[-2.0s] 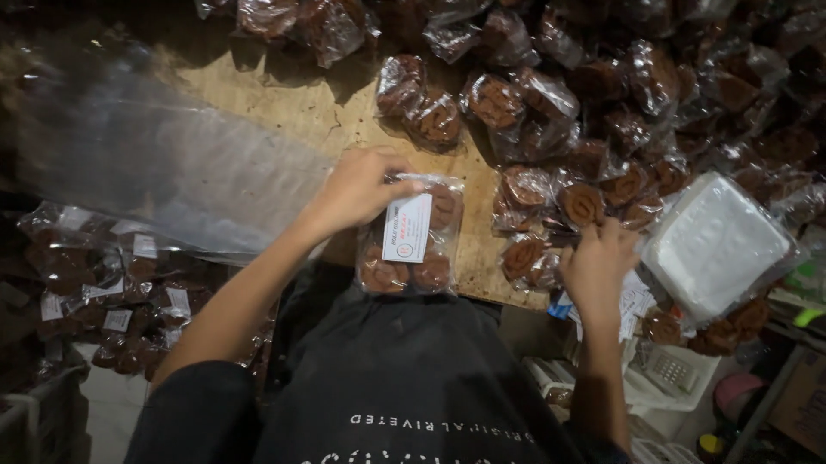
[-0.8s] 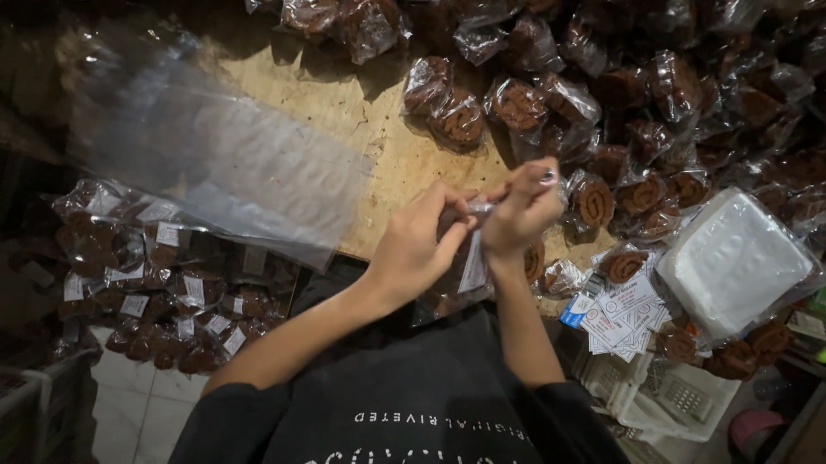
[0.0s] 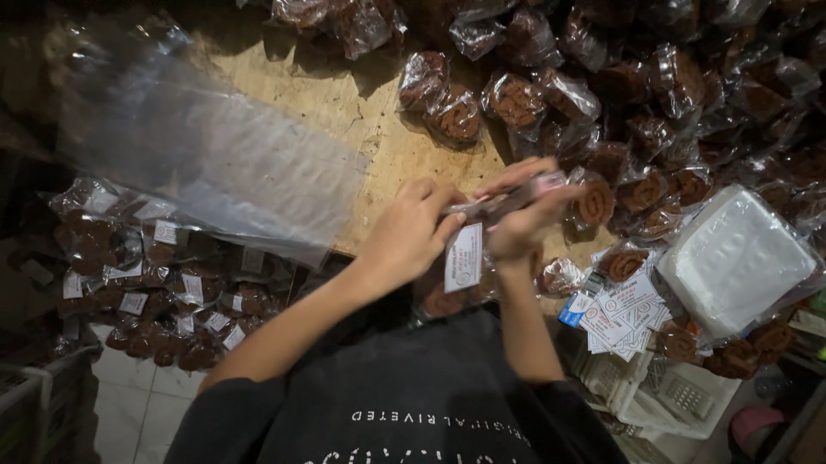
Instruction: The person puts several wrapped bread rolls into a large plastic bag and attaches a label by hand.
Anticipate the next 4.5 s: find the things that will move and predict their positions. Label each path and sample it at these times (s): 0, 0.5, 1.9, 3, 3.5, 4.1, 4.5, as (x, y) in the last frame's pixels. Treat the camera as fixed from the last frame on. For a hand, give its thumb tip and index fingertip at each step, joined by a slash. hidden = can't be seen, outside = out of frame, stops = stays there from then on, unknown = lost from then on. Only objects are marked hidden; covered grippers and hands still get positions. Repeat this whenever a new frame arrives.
pink stapler: (510, 197) (497, 205) (650, 187) (593, 246) stops
large clear plastic bag: hidden hidden (299, 160) (259, 157) (263, 156) (308, 145) (320, 151)
wrapped chocolate bread roll: (454, 116) (454, 116) (454, 116) (454, 116) (459, 126) (458, 160) (453, 139)
left hand: (460, 217)/(459, 203) (466, 225)/(451, 219) (377, 167)/(371, 155) (285, 221)/(261, 232) (376, 219)/(350, 199) (352, 212)/(341, 207) (369, 208)/(362, 200)
right hand: (580, 195)/(506, 186) (549, 201)/(492, 202) (638, 180)/(675, 179) (365, 211)/(367, 186) (415, 145)/(431, 110) (430, 195)/(454, 175) (436, 145)/(461, 124)

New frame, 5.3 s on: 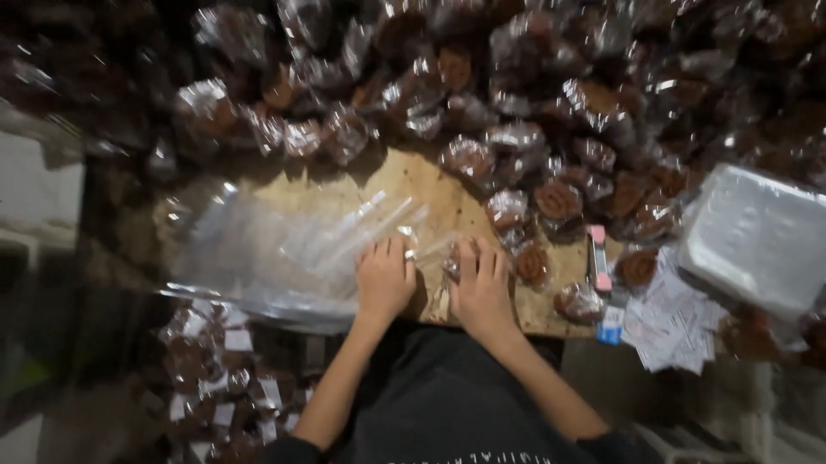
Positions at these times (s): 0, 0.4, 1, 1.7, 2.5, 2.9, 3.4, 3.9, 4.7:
large clear plastic bag: (361, 238) (355, 245) (394, 247) (386, 251) (379, 242) (374, 237) (373, 239) (390, 235) (395, 243)
wrapped chocolate bread roll: (461, 263) (467, 260) (446, 285) (431, 260) (401, 276) (398, 267) (394, 263) (389, 259) hidden
wrapped chocolate bread roll: (507, 209) (507, 209) (507, 209) (507, 209) (507, 209) (508, 222) (453, 274) (427, 251) (415, 229)
left hand: (409, 259)/(401, 252) (409, 263)/(403, 256) (421, 287)/(421, 275) (424, 309)/(427, 301) (425, 302)/(407, 264) (404, 279)/(396, 253) (423, 260)/(415, 233) (450, 272)/(450, 233) (408, 232)/(396, 219)
right hand: (449, 274)/(461, 238) (454, 276)/(471, 234) (444, 302)/(430, 277) (422, 264)/(443, 238) (451, 260)/(469, 243) (492, 231)/(508, 212) (439, 281)/(446, 255) (443, 266)/(444, 235) (418, 284)/(432, 259)

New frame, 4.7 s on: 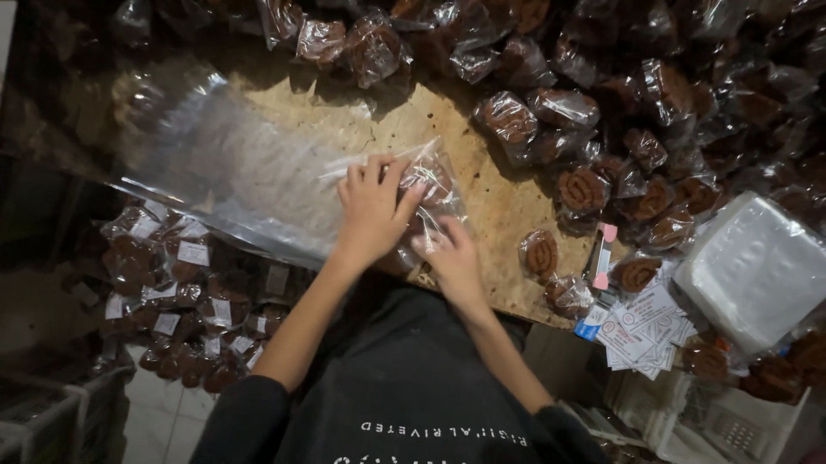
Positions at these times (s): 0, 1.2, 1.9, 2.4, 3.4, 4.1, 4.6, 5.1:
large clear plastic bag: (400, 193) (393, 202) (402, 205) (398, 208) (396, 196) (402, 177) stops
wrapped chocolate bread roll: (426, 183) (418, 185) (416, 181) (418, 175) (422, 164) (429, 159) (424, 157) (424, 151)
wrapped chocolate bread roll: (506, 120) (506, 120) (506, 120) (506, 120) (506, 120) (474, 133) (487, 174) (478, 244)
left hand: (422, 186)/(409, 167) (430, 205)/(424, 166) (426, 191)/(442, 164) (445, 247)/(458, 188) (425, 220)/(441, 183) (427, 220)/(444, 181) (423, 217)/(441, 178) (410, 232)/(409, 202)
right hand: (414, 243)/(433, 219) (420, 236)/(432, 228) (407, 236)/(420, 227) (551, 198)/(560, 174) (516, 180)/(554, 161) (460, 162)/(486, 135) (469, 196)/(499, 181) (463, 258)/(477, 224)

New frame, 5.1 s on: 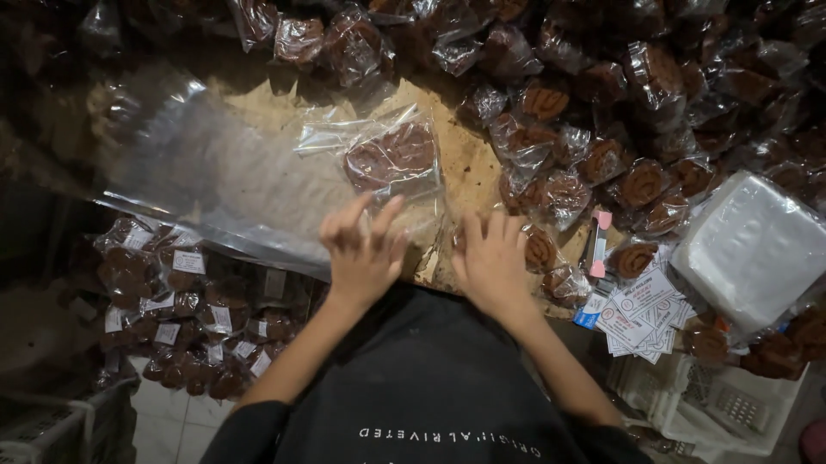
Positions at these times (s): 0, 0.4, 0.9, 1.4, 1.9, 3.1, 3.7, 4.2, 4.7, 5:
large clear plastic bag: (391, 180) (391, 182) (403, 196) (385, 237) (403, 232) (382, 173) (386, 184) (376, 180) (390, 188) (393, 195)
wrapped chocolate bread roll: (370, 165) (366, 176) (368, 176) (324, 216) hidden (322, 128) (322, 128) (322, 130) (332, 140) (339, 154)
wrapped chocolate bread roll: (410, 147) (402, 142) (407, 144) (345, 169) hidden (357, 94) (357, 94) (354, 98) (363, 100) (371, 113)
wrapped chocolate bread roll: (471, 238) (419, 213) (416, 199) (375, 209) (395, 200) (370, 146) (370, 146) (371, 150) (380, 151) (398, 163)
wrapped chocolate bread roll: (521, 191) (521, 191) (521, 191) (521, 191) (521, 191) (510, 193) (488, 320) (390, 224) (367, 193) (382, 208)
left hand: (402, 230)/(399, 200) (397, 245)/(394, 229) (399, 254)/(393, 252) (458, 365)/(436, 365) (394, 171)/(376, 129) (436, 221)/(410, 219) (414, 256)/(413, 249) (423, 277)/(425, 268) (428, 302)/(421, 308) (426, 311)/(417, 323)
right hand: (457, 253)/(469, 218) (414, 194)/(438, 178) (401, 218)/(382, 192) (379, 224)/(361, 190) (416, 232)/(420, 181) (486, 214)/(508, 186) (503, 339)/(468, 307) (384, 213)/(411, 179) (378, 213)/(374, 188) (394, 230)/(394, 207)

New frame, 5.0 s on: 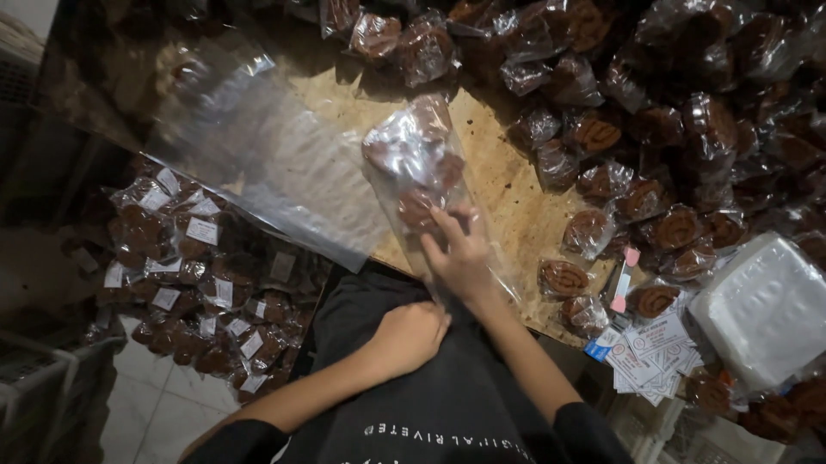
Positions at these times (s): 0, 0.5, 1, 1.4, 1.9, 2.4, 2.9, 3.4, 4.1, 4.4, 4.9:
large clear plastic bag: (432, 200) (439, 204) (436, 203) (436, 204) (442, 205) (442, 202) (434, 203) (451, 202) (458, 203) (463, 195) (474, 204)
wrapped chocolate bread roll: (387, 152) (382, 150) (376, 149) (385, 145) (388, 148) (394, 150) (410, 159) (410, 159) (410, 159) (410, 159) (406, 165)
wrapped chocolate bread roll: (441, 170) (446, 175) (431, 168) (427, 170) (423, 172) (421, 170) (425, 166) (425, 166) (425, 166) (425, 166) hidden
wrapped chocolate bread roll: (419, 210) (421, 211) (423, 213) (427, 206) (431, 213) (431, 215) (417, 204) (417, 204) (444, 210) (448, 207) (441, 216)
wrapped chocolate bread roll: (589, 233) (589, 233) (589, 233) (589, 233) (589, 233) (530, 221) (555, 333) (560, 278) (569, 224) (570, 193) (596, 171)
left hand: (447, 317)/(435, 327) (430, 210)/(439, 170) (432, 214)/(449, 174) (435, 210)/(447, 169) (435, 210)/(447, 170) (436, 209)/(447, 170) (486, 284)/(495, 240) (482, 267)/(496, 235) (524, 263)/(538, 234) (527, 267)/(539, 242) (484, 176)/(489, 142)
right hand: (426, 234)/(432, 212) (434, 239)/(475, 187) (428, 235)/(448, 181) (517, 272)/(516, 271) (606, 189)/(637, 183) (469, 235)/(500, 203) (520, 337)/(497, 302) (499, 264)/(505, 243) (501, 230)/(524, 199) (511, 230)/(529, 207) (512, 215)/(531, 190)

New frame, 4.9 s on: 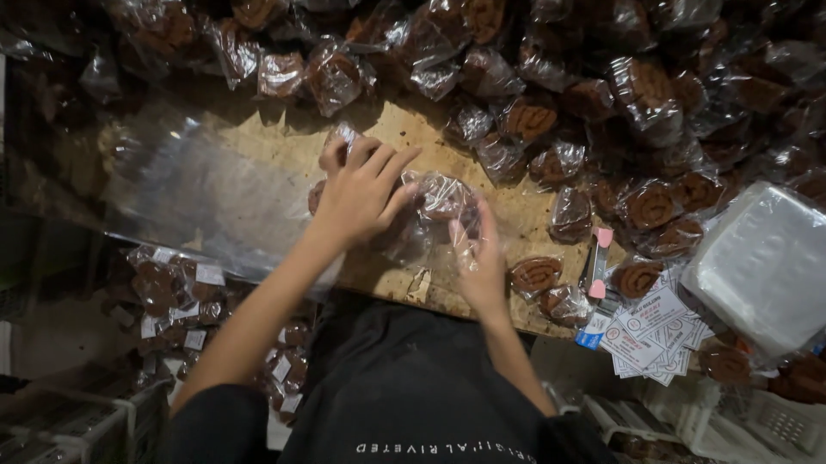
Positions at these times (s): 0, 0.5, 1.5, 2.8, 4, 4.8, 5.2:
large clear plastic bag: (413, 217) (407, 228) (401, 220) (403, 222) (405, 228) (400, 225) (392, 228)
wrapped chocolate bread roll: (341, 148) (348, 155) (353, 161) (353, 161) (372, 156) (371, 151) (363, 155)
wrapped chocolate bread roll: hidden hidden hidden hidden (390, 202) (379, 200) (373, 206)
wrapped chocolate bread roll: (390, 232) hidden hidden hidden hidden (377, 242) (369, 246)
wrapped chocolate bread roll: (443, 200) (427, 222) (435, 223) (441, 248) (419, 222) (419, 215) (415, 214)
white paper label: hidden hidden hidden hidden hidden (663, 306) (682, 307)
left hand: (418, 187)/(417, 150) (440, 197)/(432, 171) (425, 213)/(438, 193) (444, 239)/(465, 221) (400, 247)/(418, 206) (394, 239)/(408, 203) (433, 290)/(432, 296)
right hand: (451, 222)/(472, 190) (446, 233)/(455, 202) (458, 244)/(475, 221) (433, 250)/(450, 217) (421, 271)/(429, 246) (674, 308)/(685, 299) (724, 320)/(740, 332)

